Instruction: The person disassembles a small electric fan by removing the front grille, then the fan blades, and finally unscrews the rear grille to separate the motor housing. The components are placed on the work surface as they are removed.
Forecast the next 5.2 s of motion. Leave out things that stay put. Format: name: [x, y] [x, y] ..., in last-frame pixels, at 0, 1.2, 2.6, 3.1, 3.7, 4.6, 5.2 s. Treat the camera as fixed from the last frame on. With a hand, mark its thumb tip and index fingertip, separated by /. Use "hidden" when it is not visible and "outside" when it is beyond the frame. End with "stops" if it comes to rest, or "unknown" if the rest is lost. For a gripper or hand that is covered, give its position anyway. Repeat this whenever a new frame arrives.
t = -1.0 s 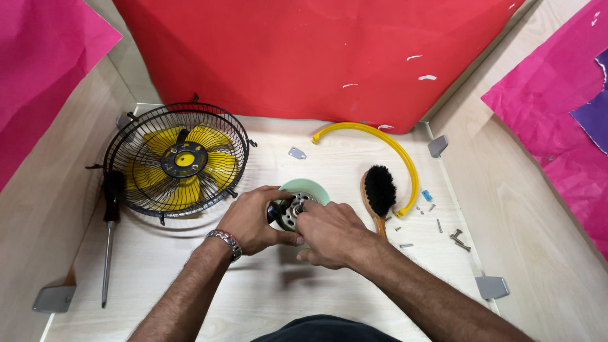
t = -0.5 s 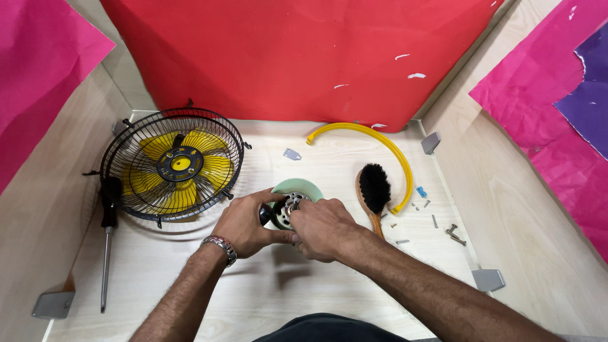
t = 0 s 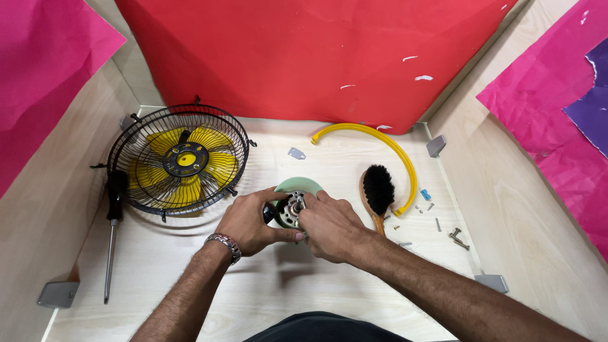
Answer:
black-handled screwdriver: [270, 213] [276, 181] [351, 166] [341, 184] stops
left hand: [302, 245]/[284, 200] [302, 179]/[287, 167] [307, 239]/[290, 194] [291, 247]/[267, 188] [295, 247]/[276, 191] [298, 248]/[282, 189] [300, 251]/[286, 190]
right hand: [313, 239]/[315, 227] [287, 232]/[284, 205] [344, 161]/[340, 160] [334, 180]/[330, 185] stops

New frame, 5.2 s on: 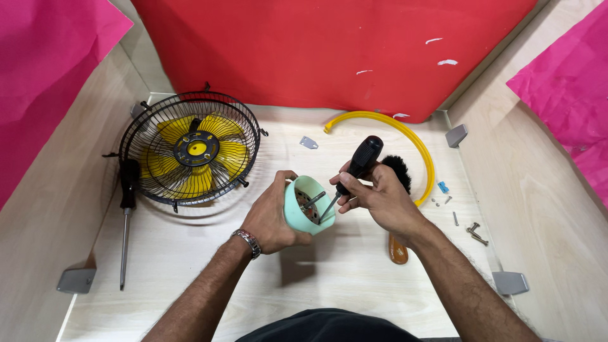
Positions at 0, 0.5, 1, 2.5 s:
black-handled screwdriver: [351, 177] [361, 181] [356, 180] [366, 184]
right hand: [343, 173]/[341, 181] [358, 173]/[352, 179] [348, 178]/[342, 182] [362, 175]/[355, 182]

